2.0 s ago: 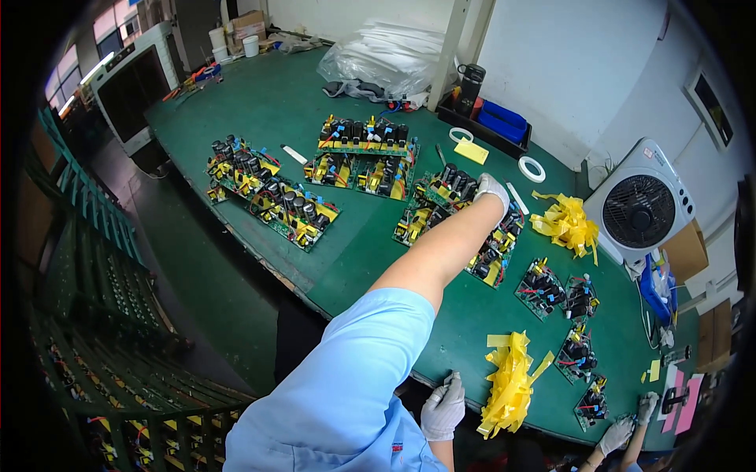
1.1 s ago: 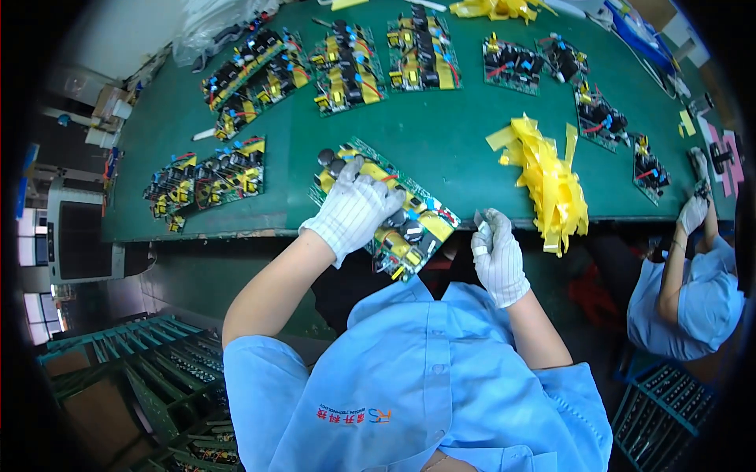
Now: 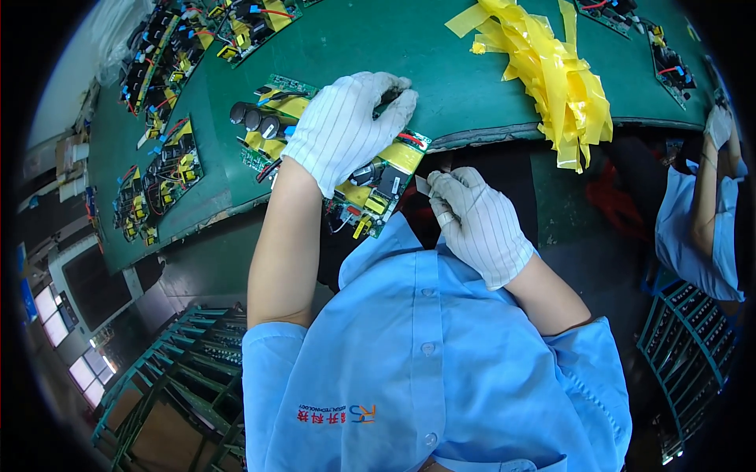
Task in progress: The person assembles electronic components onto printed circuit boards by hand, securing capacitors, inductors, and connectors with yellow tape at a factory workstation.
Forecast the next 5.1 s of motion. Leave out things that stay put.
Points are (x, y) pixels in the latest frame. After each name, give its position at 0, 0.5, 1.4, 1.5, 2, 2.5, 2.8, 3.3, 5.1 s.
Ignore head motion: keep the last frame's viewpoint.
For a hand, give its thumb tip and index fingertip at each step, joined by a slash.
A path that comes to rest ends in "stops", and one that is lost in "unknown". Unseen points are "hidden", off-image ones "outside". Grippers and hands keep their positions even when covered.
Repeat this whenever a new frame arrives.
double circuit board panel: (334, 159) (332, 157) (328, 154) (324, 154) (323, 153) (322, 152) (332, 147) (335, 147) (318, 153)
white utility knife: (430, 191) (426, 192) (425, 160) (424, 160) (402, 149) (423, 149) (404, 158) (405, 144) (408, 157)
yellow tape strip: (392, 151) (393, 152) (384, 149) (377, 150) (362, 134) (284, 107) (294, 106) (380, 143) (326, 122)
left hand: (412, 99)/(397, 89) (409, 97)/(397, 85) (371, 82)/(379, 65) (350, 91)/(353, 68) (327, 91)/(322, 72) (387, 138)/(365, 132) (424, 97)/(383, 107) (361, 128)/(354, 110) (340, 163)/(322, 166)
right hand: (438, 204)/(432, 180) (434, 204)/(431, 184) (441, 182)/(418, 156) (441, 179)/(419, 157) (424, 167)/(389, 144) (434, 169)/(404, 143) (418, 172)/(392, 147) (416, 162)/(392, 139) (418, 174)/(394, 156)

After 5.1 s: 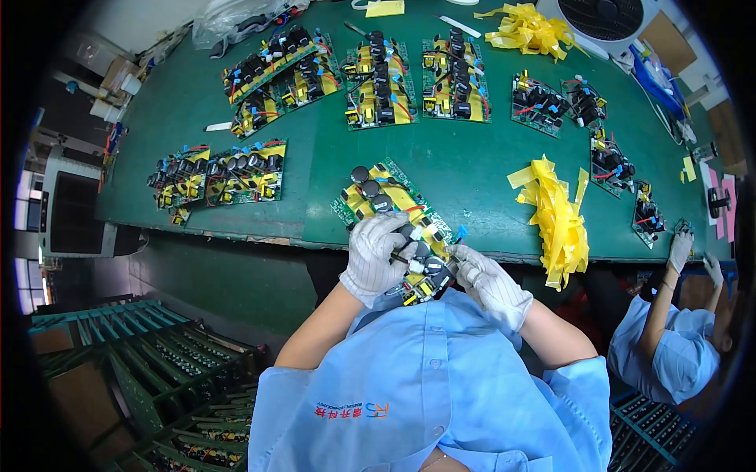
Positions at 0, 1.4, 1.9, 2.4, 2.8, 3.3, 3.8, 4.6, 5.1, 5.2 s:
double circuit board panel: (398, 231) (400, 229) (400, 230) (397, 224) (395, 222) (397, 222) (409, 229) stops
white utility knife: (456, 256) (448, 263) (463, 228) (439, 230) (421, 243) (416, 242) (520, 64) (586, 275) (557, 293) (555, 296)
yellow tape strip: (412, 212) (410, 217) (417, 204) (405, 202) (394, 207) (386, 201) (423, 43) (569, 235) hidden hidden
left hand: (408, 244)/(401, 242) (402, 241)/(395, 237) (402, 236)/(395, 236) (403, 236)/(397, 233) (408, 238)/(400, 228) (415, 237)/(406, 222) (414, 225)/(408, 227) (389, 230)/(381, 233) (339, 221)/(329, 214) (336, 222)/(322, 217)
right hand: (461, 270)/(444, 253) (451, 263)/(421, 254) (479, 225)/(441, 209) (450, 223)/(415, 210) (429, 240)/(391, 232) (427, 245)/(388, 230) (541, 56)/(499, 68) (580, 294)/(589, 263) (547, 298)/(574, 269) (556, 290)/(567, 270)

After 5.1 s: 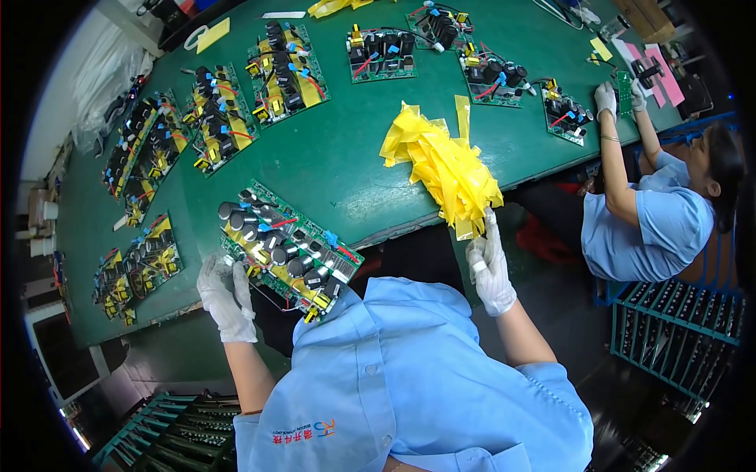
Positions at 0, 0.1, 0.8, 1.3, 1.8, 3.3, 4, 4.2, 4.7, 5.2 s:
double circuit board panel: (289, 251) (290, 251) (290, 251) (285, 238) (211, 286) (254, 244) (255, 245) (254, 248) hidden hidden
single green circuit board: hidden hidden hidden hidden hidden hidden hidden hidden (282, 234) (263, 222)
single green circuit board: hidden hidden hidden hidden hidden hidden hidden hidden (235, 267) (204, 231)
white utility knife: (482, 240) (484, 242) (472, 243) (342, 136) hidden (354, 145) stops
left hand: (235, 267)/(224, 264) (234, 268)/(222, 268) (296, 262)/(277, 235) (353, 277)/(330, 253) (165, 363)/(145, 309) (228, 230)/(216, 237) (229, 232)/(221, 238) (227, 234)/(219, 238) (207, 227)/(206, 240) (223, 236)/(214, 245)
right hand: (469, 251)/(492, 207) (476, 239)/(488, 208) (452, 271)/(472, 217) (338, 153)/(340, 119) (377, 112)/(312, 117) (235, 223)/(248, 210) (240, 226)/(250, 219) (237, 227)/(248, 220) (226, 214)/(244, 207) (251, 223)/(252, 203)

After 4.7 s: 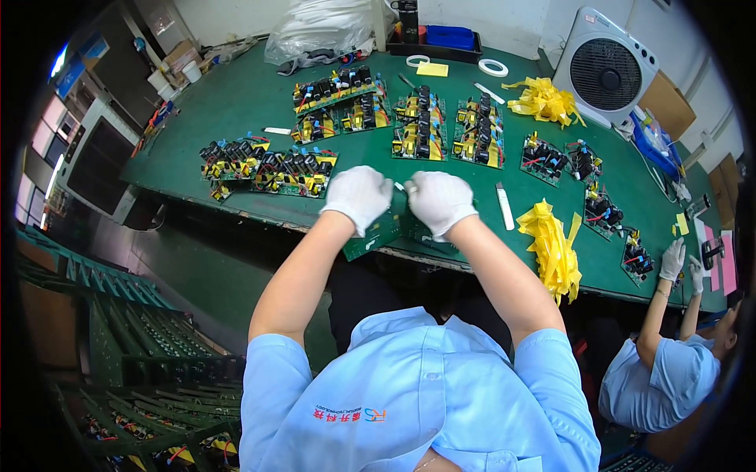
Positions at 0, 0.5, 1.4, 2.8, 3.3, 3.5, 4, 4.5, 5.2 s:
single green circuit board: (435, 227) (444, 204) (443, 247) (463, 244) (466, 251) stops
single green circuit board: (373, 227) (375, 184) (372, 209) stops
white utility knife: (504, 206) (504, 206) (504, 206) (514, 263) (481, 282) stops
left hand: (388, 182)/(371, 191) (391, 198)/(379, 197) (439, 261)/(445, 241) (445, 248)/(468, 247) (494, 233)/(494, 227) (491, 228)/(496, 225) stops
right hand: (411, 184)/(420, 191) (437, 199)/(445, 188) (411, 295)/(413, 271) (515, 270)/(517, 263) (484, 289)/(489, 276) stops

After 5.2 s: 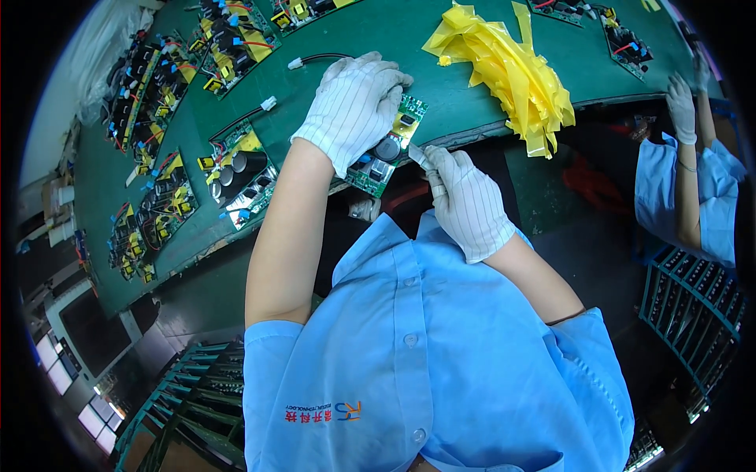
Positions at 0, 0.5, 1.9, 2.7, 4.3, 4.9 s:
single green circuit board: (383, 142) (381, 140) (378, 137) (377, 131) (322, 125) (346, 158)
white utility knife: (424, 162) (426, 149) (388, 125) (388, 125) (513, 159) (372, 152)
left hand: (395, 88)/(402, 79) (394, 88)/(403, 79) (374, 67)/(389, 42) (353, 70)/(364, 34) (258, 100)/(290, 84) (274, 138)/(341, 101)
right hand: (433, 176)/(430, 154) (435, 161)/(434, 140) (409, 144)/(388, 112) (396, 134)/(368, 118) (513, 172)/(513, 135) (388, 159)/(373, 140)

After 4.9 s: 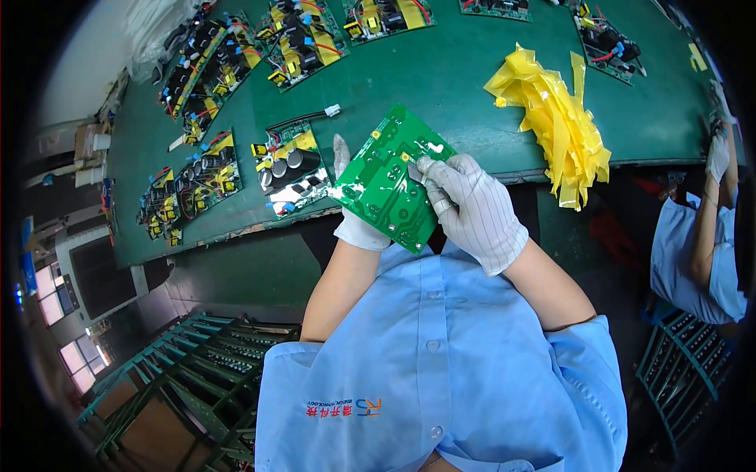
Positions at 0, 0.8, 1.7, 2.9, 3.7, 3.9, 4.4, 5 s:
single green circuit board: (396, 177) (397, 181) (404, 181) (399, 188) (407, 187) (406, 185) (414, 185) (381, 171)
white utility knife: (422, 178) (420, 165) (469, 133) (407, 166) (432, 133) (489, 134) (505, 116) (472, 157)
left hand: (332, 143)/(402, 123) (347, 144)/(402, 137) (362, 151)/(388, 146) (348, 149)/(373, 152) (355, 144)/(386, 150) (349, 146)/(371, 157) (353, 148)/(395, 142) (315, 134)/(371, 109)
right hand: (434, 187)/(425, 167) (437, 185)/(415, 153) (474, 144)/(475, 118) (418, 171)/(411, 159) (440, 146)/(421, 118) (494, 144)/(487, 117) (506, 126)/(505, 110) (477, 169)/(474, 148)

